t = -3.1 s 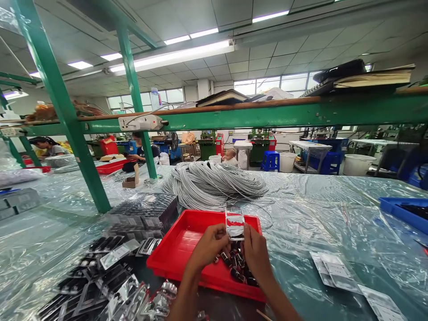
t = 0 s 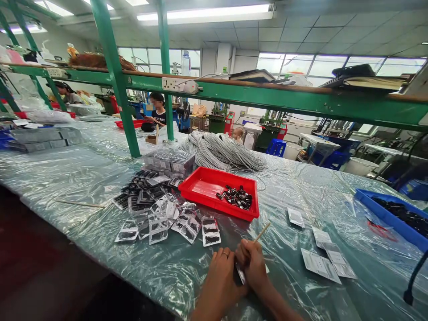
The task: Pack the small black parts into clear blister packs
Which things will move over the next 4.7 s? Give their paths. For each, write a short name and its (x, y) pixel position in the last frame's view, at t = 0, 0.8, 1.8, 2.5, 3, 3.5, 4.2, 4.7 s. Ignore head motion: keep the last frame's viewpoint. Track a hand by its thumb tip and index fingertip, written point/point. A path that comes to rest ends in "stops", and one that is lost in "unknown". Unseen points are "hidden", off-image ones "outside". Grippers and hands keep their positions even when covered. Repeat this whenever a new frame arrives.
clear blister pack with white card: (246, 273) (248, 273) (258, 266) (260, 268) (244, 239) (230, 193) (229, 184) (237, 182)
thin wooden stick: (259, 237) (266, 235) (280, 247) (288, 254) (253, 235) stops
left hand: (244, 285)/(239, 261) (252, 280)/(245, 256) (260, 277)/(252, 256) (263, 277)/(254, 260) (242, 233)/(242, 233) (231, 182)/(229, 189) (230, 177)/(227, 183) (234, 181)/(232, 188)
right hand: (242, 241)/(250, 261) (252, 237)/(260, 256) (265, 241)/(272, 262) (269, 247)/(277, 271) (255, 231)/(250, 228) (232, 183)/(231, 186) (242, 181)/(241, 183) (239, 181)/(237, 184)

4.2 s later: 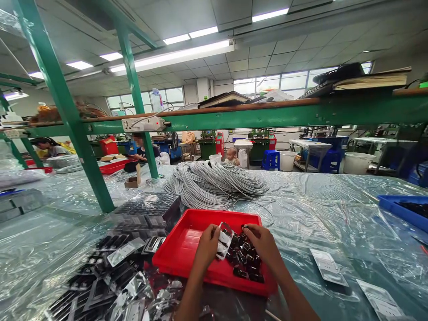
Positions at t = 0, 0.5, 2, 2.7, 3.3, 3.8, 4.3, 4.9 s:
clear blister pack with white card: (224, 242) (234, 236) (231, 228) (234, 232) (193, 226) hidden hidden hidden
clear blister pack with white card: (328, 267) (328, 267) (328, 267) (328, 267) (328, 267) (325, 267) outside outside
thin wooden stick: (273, 316) (273, 316) (273, 316) (273, 316) (273, 316) (273, 316) (290, 319) (286, 311)
left hand: (224, 227)/(223, 235) (231, 233)/(230, 242) (226, 228)/(227, 234) (234, 232)/(232, 241) (192, 236)/(189, 243) outside outside outside
right hand: (242, 228)/(242, 229) (237, 230)/(236, 234) (236, 231)/(236, 235) (237, 232)/(239, 237) (236, 240)/(234, 241) (327, 272)/(322, 264) outside outside

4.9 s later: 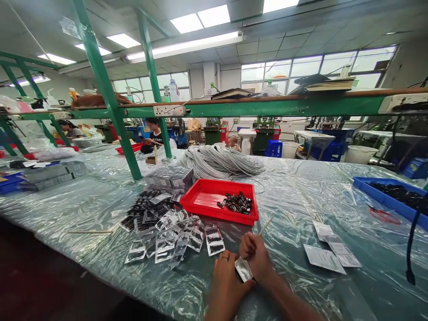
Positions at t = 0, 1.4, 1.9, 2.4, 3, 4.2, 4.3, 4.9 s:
clear blister pack with white card: (243, 269) (241, 270) (245, 269) (247, 266) (247, 266) (228, 209) (230, 204) (236, 202)
thin wooden stick: (262, 231) (259, 241) (260, 230) (272, 244) (263, 228) hidden hidden hidden
left hand: (248, 279)/(241, 262) (248, 276)/(241, 256) (250, 281)/(243, 257) (251, 278)/(245, 257) (250, 279)/(244, 258) (223, 197)/(223, 199) (227, 196)/(227, 198) (235, 192)/(236, 195)
right hand: (248, 233)/(255, 250) (244, 250)/(255, 262) (243, 237)/(252, 249) (251, 252)/(262, 264) (249, 236)/(259, 247) (226, 195)/(226, 203) (229, 192)/(228, 199) unknown

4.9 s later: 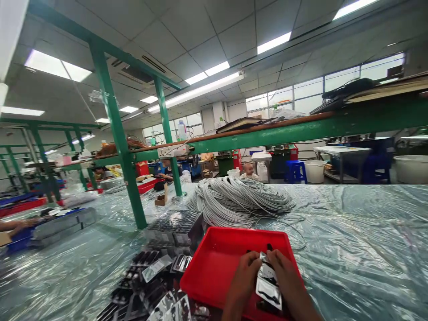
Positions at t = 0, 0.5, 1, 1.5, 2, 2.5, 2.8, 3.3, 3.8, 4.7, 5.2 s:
clear blister pack with white card: (268, 282) (263, 268) (253, 261) (263, 254) (261, 254) (244, 247) (261, 247) (260, 247) (259, 249) (200, 261) hidden
left hand: (264, 260)/(266, 265) (263, 255)/(263, 263) (247, 245)/(248, 255) (260, 254)/(262, 261) (260, 255)/(259, 266) (245, 244)/(246, 255) (258, 253)/(259, 264) (258, 253)/(257, 263) (259, 258)/(261, 263) (201, 268)/(198, 275) unknown

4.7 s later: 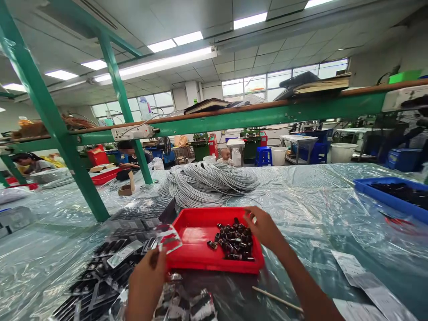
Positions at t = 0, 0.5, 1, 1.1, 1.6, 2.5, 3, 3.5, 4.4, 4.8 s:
clear blister pack with white card: (356, 312) outside outside outside outside outside outside outside outside outside
thin wooden stick: (278, 300) (278, 300) (287, 311) (290, 320) outside (300, 319) outside (278, 305) (304, 300) (306, 301)
right hand: (245, 216)/(241, 214) outside/(337, 315) outside outside outside outside outside outside (278, 317)/outside (279, 320)/outside

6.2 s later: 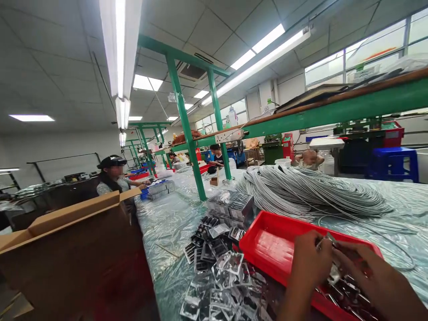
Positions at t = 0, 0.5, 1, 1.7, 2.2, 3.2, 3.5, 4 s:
clear blister pack with white card: (330, 260) (328, 264) (326, 268) (329, 252) (331, 250) (326, 239) stops

